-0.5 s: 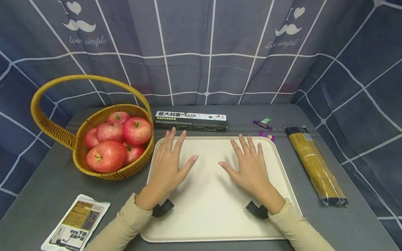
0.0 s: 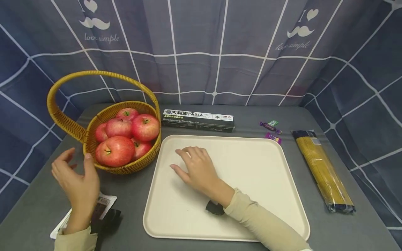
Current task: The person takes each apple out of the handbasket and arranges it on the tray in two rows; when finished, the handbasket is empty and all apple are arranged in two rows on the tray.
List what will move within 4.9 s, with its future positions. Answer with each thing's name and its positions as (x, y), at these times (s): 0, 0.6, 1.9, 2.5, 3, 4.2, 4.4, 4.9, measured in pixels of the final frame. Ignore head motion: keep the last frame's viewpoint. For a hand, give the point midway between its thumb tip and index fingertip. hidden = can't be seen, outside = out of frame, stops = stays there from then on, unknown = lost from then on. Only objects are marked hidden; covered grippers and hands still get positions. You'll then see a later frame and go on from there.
orange-red apple: (115, 151) (106, 153) (172, 143) (164, 144) stops
red apple: (145, 128) (145, 128) (145, 128) (145, 128) (143, 127) (205, 147) stops
right hand: (172, 159) (95, 154) (166, 141) (153, 130) (132, 123) (201, 150) (199, 148) (131, 135)

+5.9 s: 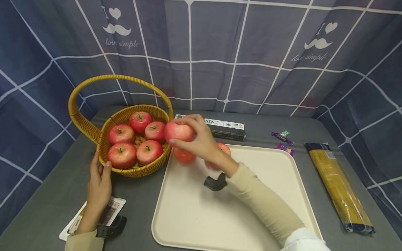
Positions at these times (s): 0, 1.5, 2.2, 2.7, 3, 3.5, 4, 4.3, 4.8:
pinkish-red apple: (179, 132) (255, 161) stops
red apple: (149, 152) (149, 152) (149, 152) (144, 150) (162, 144) (278, 147) (290, 167) stops
right hand: (169, 131) (240, 149) (138, 146) (134, 149) (154, 143) (270, 147) (284, 167) (272, 150) (154, 153)

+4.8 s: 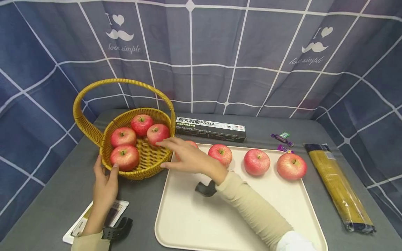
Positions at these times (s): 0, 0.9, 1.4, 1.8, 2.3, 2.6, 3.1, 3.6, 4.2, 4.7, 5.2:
red apple: (124, 158) (125, 156) (153, 158) (177, 205) stops
pinkish-red apple: (158, 134) (158, 134) (158, 134) (158, 134) (158, 134) (158, 134) (154, 134) (151, 137) (161, 146) (212, 188) (222, 206)
right hand: (157, 154) (116, 153) (146, 155) (169, 207) (166, 193) (151, 145) (142, 126) (144, 134) (154, 146) (206, 193) (218, 215)

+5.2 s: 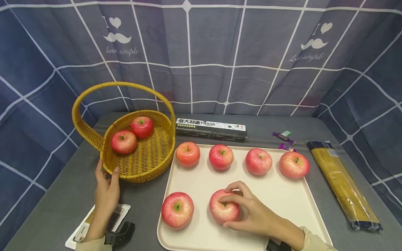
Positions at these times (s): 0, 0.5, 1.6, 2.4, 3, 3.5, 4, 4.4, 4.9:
red apple: (124, 142) (124, 142) (124, 142) (120, 144) (123, 161) (158, 153) (270, 193) (274, 219) (272, 217)
right hand: (221, 216) (220, 219) (130, 125) (114, 145) (112, 163) (150, 158) (262, 200) (266, 228) (277, 194)

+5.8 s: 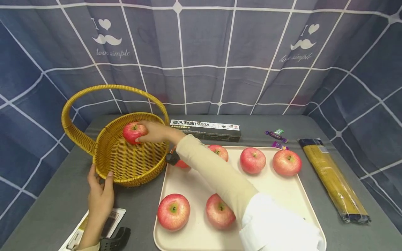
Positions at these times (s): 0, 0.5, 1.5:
red apple: (134, 132) (127, 135) (135, 156)
right hand: (133, 131) (121, 132) (125, 160)

